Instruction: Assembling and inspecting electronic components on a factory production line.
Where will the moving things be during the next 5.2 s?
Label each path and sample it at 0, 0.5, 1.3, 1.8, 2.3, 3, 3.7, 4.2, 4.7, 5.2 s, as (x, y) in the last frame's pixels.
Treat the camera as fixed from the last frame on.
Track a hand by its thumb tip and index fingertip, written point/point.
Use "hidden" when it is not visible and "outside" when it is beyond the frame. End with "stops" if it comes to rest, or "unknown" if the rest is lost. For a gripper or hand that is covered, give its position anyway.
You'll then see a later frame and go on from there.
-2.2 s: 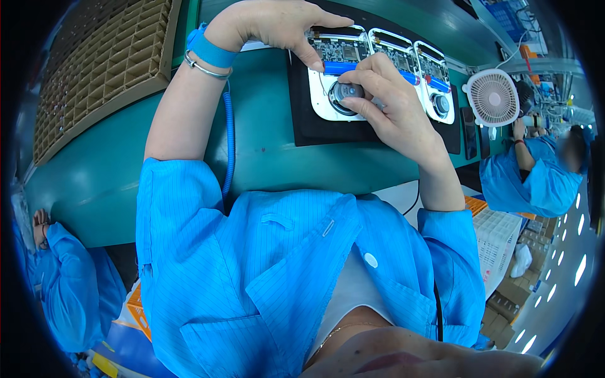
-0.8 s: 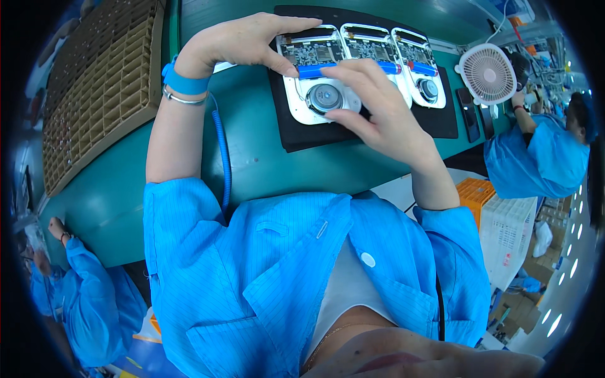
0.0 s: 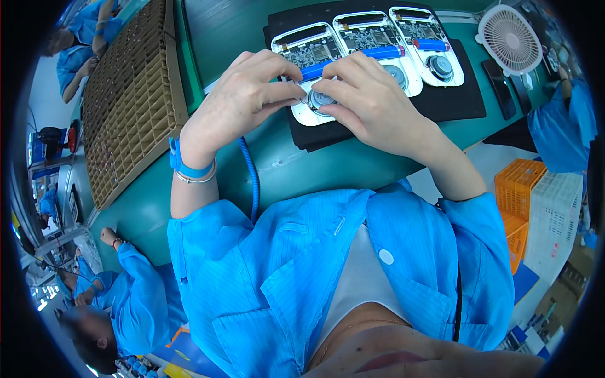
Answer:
black foam tray with three white speaker housings: (378, 71) (378, 71) (378, 71) (378, 71) (378, 71) (378, 71) (374, 69) (363, 70) (371, 68) (368, 68)
left hand: (287, 106)/(298, 93) (282, 115)/(298, 99) (285, 110)/(295, 99) (288, 104)/(290, 95) (296, 106)/(296, 87) (286, 104)/(291, 86) (262, 105)/(260, 82) (301, 145)/(272, 104) (315, 146)/(264, 86) (321, 151)/(269, 82)
right hand: (327, 111)/(323, 92) (324, 113)/(322, 95) (322, 112)/(321, 94) (323, 113)/(322, 97) (323, 112)/(321, 96) (331, 121)/(323, 96) (492, 98)/(470, 82) (491, 96)/(458, 76) (490, 85)/(460, 62) (492, 86)/(459, 67)

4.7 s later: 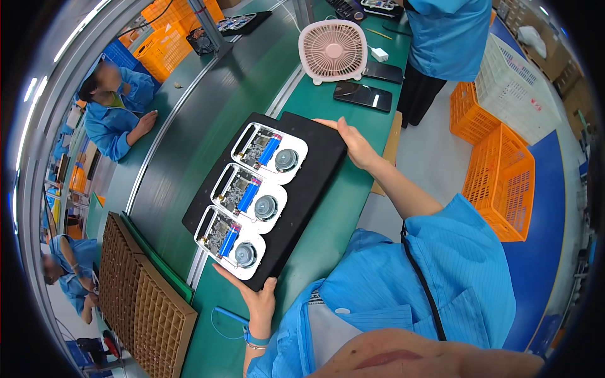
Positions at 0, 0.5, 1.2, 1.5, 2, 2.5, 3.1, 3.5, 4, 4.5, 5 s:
left hand: (273, 277)/(215, 262) (280, 276)/(216, 258) (279, 283)/(232, 257) (276, 281)/(229, 258) (282, 279)/(230, 255) (285, 280)/(228, 254) (293, 266)/(228, 247) (291, 266)/(227, 247) (291, 267)/(232, 248) (286, 278)/(231, 255) (278, 279)/(242, 258)
right hand: (341, 117)/(314, 124) (348, 111)/(321, 124) (331, 150)/(313, 146) (355, 359)/(332, 362) (338, 370)/(312, 373) outside (374, 361)/outside (361, 365)/outside (356, 376)/outside (343, 359)/(327, 340) (334, 346)/(321, 324)

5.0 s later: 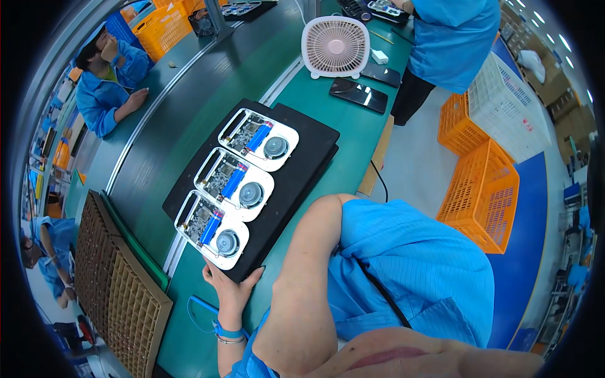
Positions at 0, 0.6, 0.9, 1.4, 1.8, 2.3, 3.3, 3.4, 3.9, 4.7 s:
black foam tray with three white speaker housings: (247, 191) (246, 191) (245, 191) (244, 192) (247, 190) (246, 180) (236, 166) (232, 170) (236, 162) (236, 162)
right hand: (319, 345)/(305, 322) (323, 345)/(307, 329) (328, 344)/(311, 333) (340, 268)/(312, 268) (338, 163)/(329, 131) (322, 152)/(315, 139) (269, 220)/(276, 206) (258, 235)/(264, 221) (252, 282)/(242, 260) (291, 314)/(250, 298)

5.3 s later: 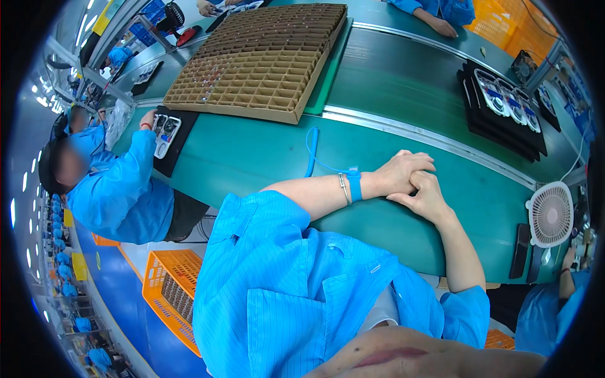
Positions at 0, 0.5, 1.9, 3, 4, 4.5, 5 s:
left hand: (420, 186)/(432, 171) (421, 188)/(435, 172) (476, 134)/(487, 118) stops
right hand: (390, 200)/(406, 188) (393, 203)/(406, 192) (453, 143)/(463, 138) stops

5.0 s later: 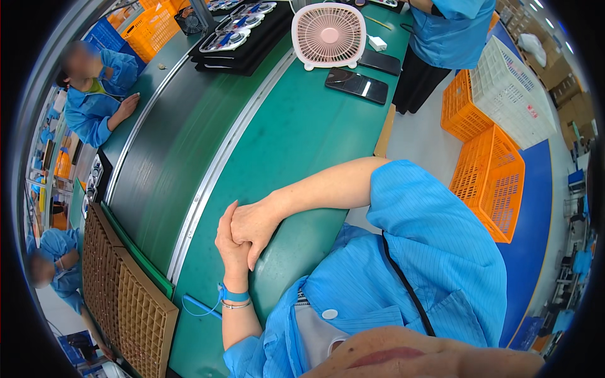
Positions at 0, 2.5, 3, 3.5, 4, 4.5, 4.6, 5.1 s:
right hand: (257, 268)/(255, 240) (258, 267)/(255, 239) (259, 268)/(256, 240) (262, 264)/(258, 242) (272, 244)/(261, 229) (258, 242)/(258, 225) (258, 240)/(260, 225) (238, 242)/(246, 241)

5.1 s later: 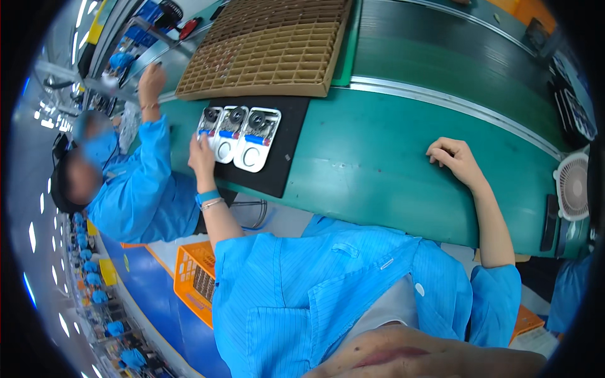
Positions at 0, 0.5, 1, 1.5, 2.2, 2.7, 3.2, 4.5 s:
black foam tray with three white speaker housings: (248, 142) (277, 148) (405, 159) (444, 166) stops
round metal speaker driver: (211, 115) (211, 115) (211, 115) (211, 115) (482, 148) (463, 193) stops
left hand: (204, 135)/(195, 133) (214, 137)/(219, 138) (306, 145)/(313, 143) (378, 127)/(385, 94) (467, 141)/(487, 123) (465, 145)/(486, 128) (463, 154)/(486, 128) (460, 161)/(484, 130)
right hand: (433, 150)/(432, 156) (425, 159)/(420, 155) (465, 149)/(468, 136) (486, 149)/(494, 128) (484, 157)/(486, 144) (457, 199)/(472, 191) (459, 187)/(469, 171) (460, 188)/(472, 175)

